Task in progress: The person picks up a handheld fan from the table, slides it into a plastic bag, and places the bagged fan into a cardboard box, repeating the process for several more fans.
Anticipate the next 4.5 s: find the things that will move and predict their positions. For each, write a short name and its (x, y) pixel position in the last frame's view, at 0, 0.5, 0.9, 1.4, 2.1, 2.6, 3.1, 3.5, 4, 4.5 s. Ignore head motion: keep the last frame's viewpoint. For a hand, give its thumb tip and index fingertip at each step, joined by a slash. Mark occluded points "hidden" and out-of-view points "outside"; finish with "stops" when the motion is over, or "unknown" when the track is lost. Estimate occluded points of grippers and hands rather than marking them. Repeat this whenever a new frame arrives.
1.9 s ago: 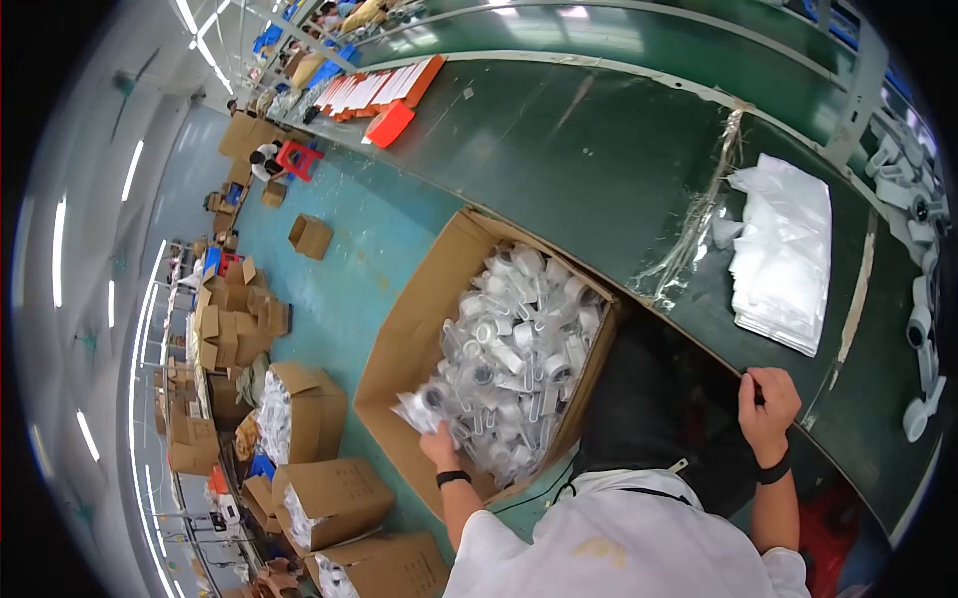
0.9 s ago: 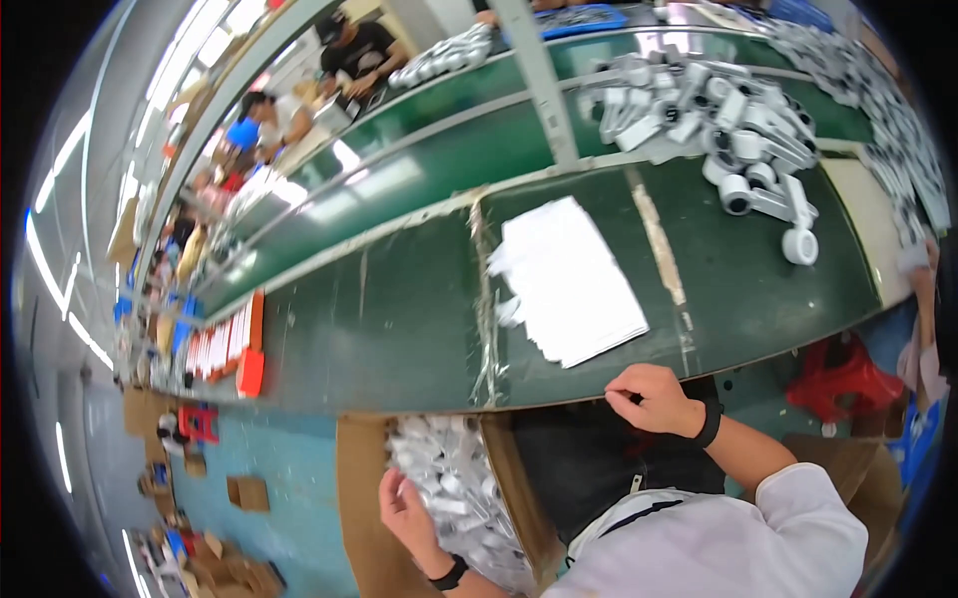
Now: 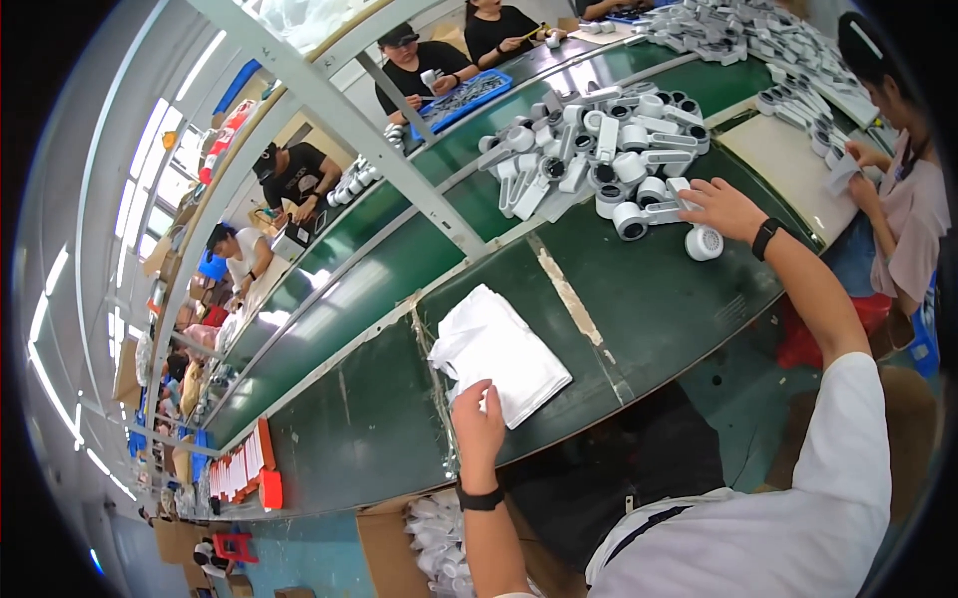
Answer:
white handheld fan: (700, 233) (653, 301) (627, 364) (588, 372) (580, 386) (585, 389) (594, 389) (595, 447) (579, 412) (583, 403)
clear plastic bag: hidden hidden (500, 384) (517, 401) (545, 418) (556, 425) (541, 418) (555, 406) (542, 402) (543, 401)
left hand: (490, 390)/(486, 382) (502, 371)/(496, 367) (512, 389)/(511, 385) (523, 398)/(489, 391) (551, 420)/(549, 413) (560, 425)/(550, 415) (510, 415)/(519, 411) (537, 397)/(543, 396) (537, 404)/(539, 397) (550, 405)/(548, 393)
right hand: (704, 219)/(685, 216) (670, 321)/(659, 291) (624, 403)/(614, 377) (580, 403)/(578, 367) (571, 419)/(571, 385) (580, 415)/(572, 384) (583, 413)/(582, 391) (615, 456)/(583, 381) (590, 427)/(571, 386) (591, 422)/(571, 381)

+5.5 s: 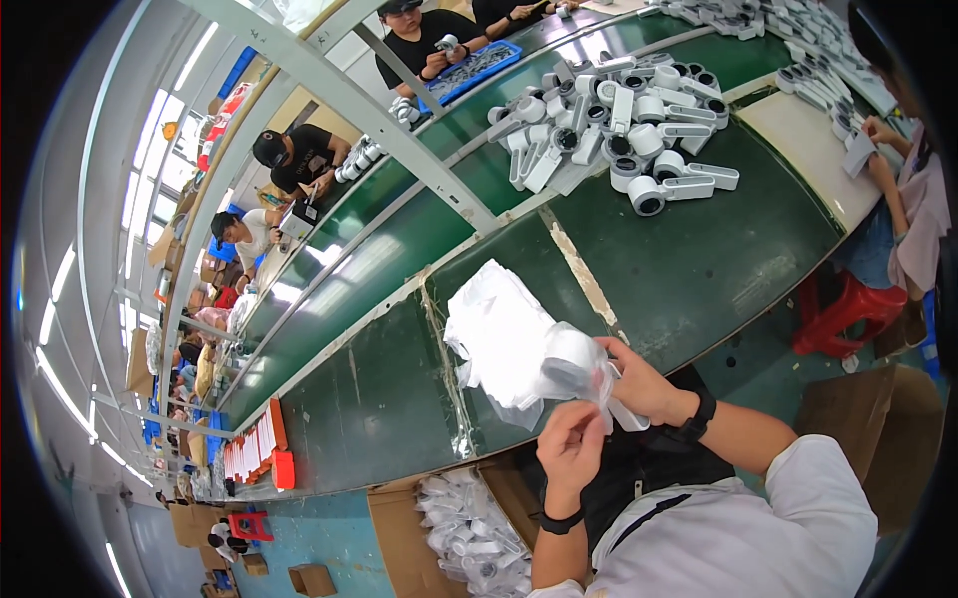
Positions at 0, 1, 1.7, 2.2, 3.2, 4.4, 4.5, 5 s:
white handheld fan: (584, 371) (533, 402) (421, 411) (431, 395) stops
clear plastic bag: (570, 375) (530, 396) (416, 406) (430, 395) stops
white handheld fan: (663, 193) (663, 193) (663, 193) (663, 193) (597, 343) (587, 351) (588, 350) (599, 336)
left hand: (598, 416)/(590, 403) (547, 422)/(556, 393) (418, 417)/(415, 424) (458, 417)/(437, 417) (526, 407)/(528, 397) (591, 419)/(579, 402) (586, 419)/(579, 405) (531, 420)/(525, 404)
right hand: (586, 376)/(583, 349) (595, 391)/(581, 381) (603, 375)/(599, 371) (663, 272)/(662, 258) (603, 398)/(598, 368) (584, 411)/(580, 387) (584, 412)/(580, 389) (589, 393)/(589, 373)

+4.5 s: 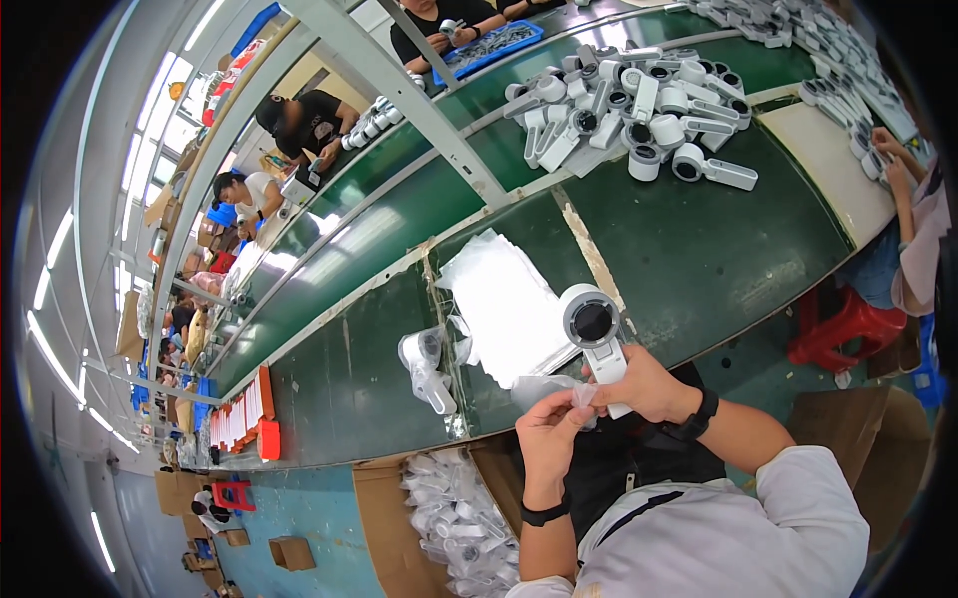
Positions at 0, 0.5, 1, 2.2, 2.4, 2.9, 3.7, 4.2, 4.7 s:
white handheld fan: (597, 335) (610, 322) (606, 338) (588, 359) (593, 356) (537, 381) (390, 400) (385, 390) (385, 390)
clear plastic bag: (551, 393) (559, 396) (560, 401) (589, 366) (594, 363) (544, 378) (387, 399) (382, 392) (382, 392)
left hand: (588, 406)/(582, 391) (531, 404)/(526, 387) (526, 389)/(535, 386) (632, 432)/(634, 417) (576, 414)/(572, 397) (568, 411)/(567, 382) (398, 413)/(388, 419) (453, 393)/(410, 380) (430, 392)/(409, 392)
right hand: (588, 399)/(584, 375) (594, 380)/(595, 359) (602, 386)/(603, 370) (598, 384)/(593, 333) (600, 370)/(593, 336) (609, 367)/(601, 358) (602, 364)/(601, 362) (605, 367)/(604, 364) (603, 372)/(603, 370)

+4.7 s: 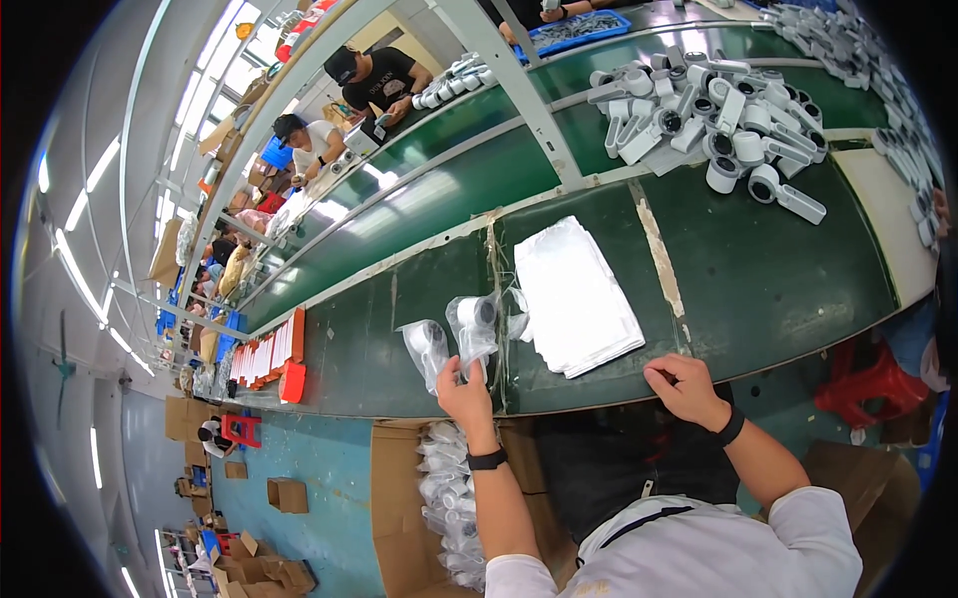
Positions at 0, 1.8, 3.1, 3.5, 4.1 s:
left hand: (473, 362)/(450, 358) (457, 368)/(464, 361) (452, 376)/(457, 370) (450, 372)/(453, 365) (465, 372)/(470, 363)
right hand: (651, 373)/(651, 371) (649, 377)/(649, 374) (648, 380)/(649, 377) (647, 380)/(648, 377) (631, 388)/(631, 382)

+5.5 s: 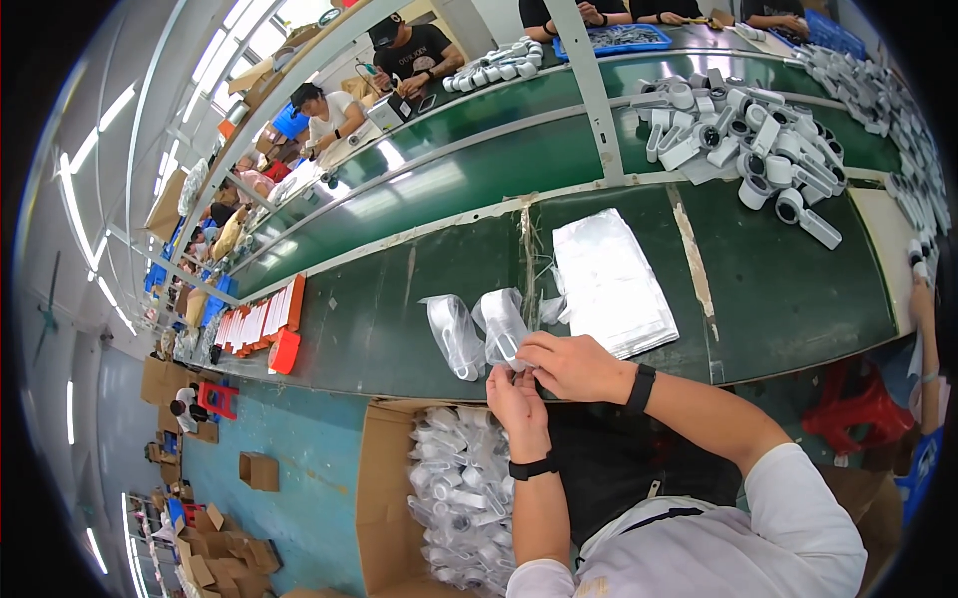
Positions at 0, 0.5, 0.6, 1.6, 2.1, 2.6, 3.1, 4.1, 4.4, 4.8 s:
white handheld fan: hidden hidden hidden (884, 280) (884, 280) (806, 321) (768, 330) (760, 344) stops
clear plastic bag: hidden hidden hidden hidden hidden hidden hidden hidden (611, 300) (623, 320)
left hand: (493, 364)/(502, 361) (495, 359)/(506, 360) (493, 359)/(501, 359) (509, 370)/(471, 358) (587, 351)/(570, 335) (624, 327)/(613, 316) (620, 316)/(609, 311) (602, 302)/(601, 295) (605, 310)/(604, 298) (600, 294)/(601, 286)
right hand: (540, 374)/(527, 362) (548, 373)/(539, 364) (550, 374)/(542, 366) (682, 367)/(680, 354) (825, 320)/(827, 313) (774, 320)/(780, 316) (763, 378)/(775, 326) (739, 389)/(737, 364) (737, 390)/(735, 367) (732, 386)/(731, 357)

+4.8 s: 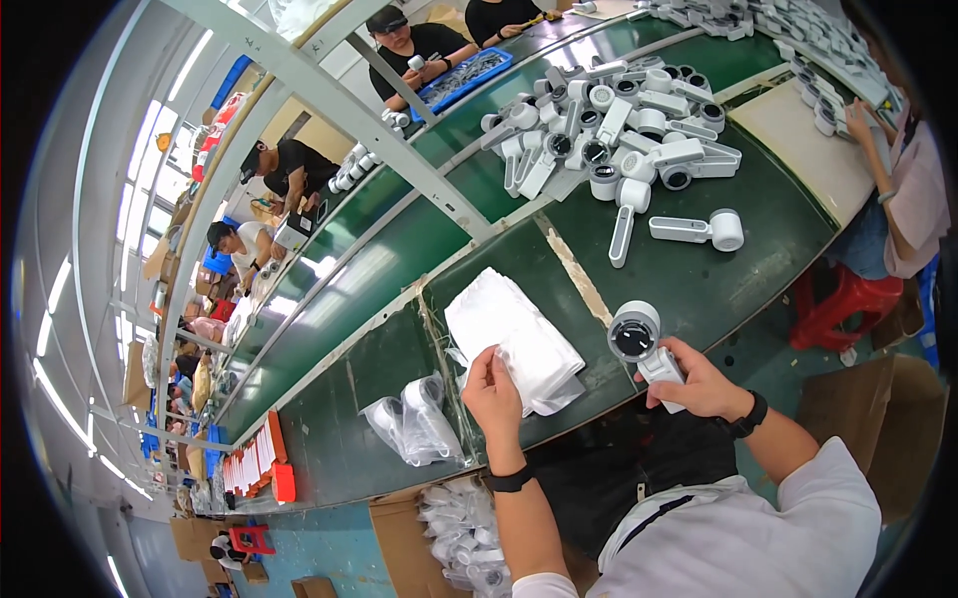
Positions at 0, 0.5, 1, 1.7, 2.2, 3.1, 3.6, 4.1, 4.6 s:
white handheld fan: (645, 347) (614, 371) (592, 344) (625, 362) (607, 408) (591, 355) (581, 356) (504, 403) (414, 441)
clear plastic bag: (527, 369) (527, 384) (571, 384) (572, 384) (572, 374) (569, 366) (581, 357) (519, 400) (423, 439)
left hand: (495, 356)/(495, 348) (486, 363)/(486, 357) (551, 380)/(544, 365) (541, 378)/(538, 364) (572, 386)/(563, 367) (600, 394)/(598, 385) (565, 396)/(551, 375) (525, 419)/(533, 387) (450, 455)/(445, 446)
right hand: (652, 389)/(644, 360) (625, 414)/(616, 380) (587, 393)/(593, 347) (637, 409)/(626, 357) (645, 423)/(608, 369) (605, 387)/(604, 337) (594, 379)/(590, 353) (591, 386)/(585, 375) (598, 389)/(592, 380)

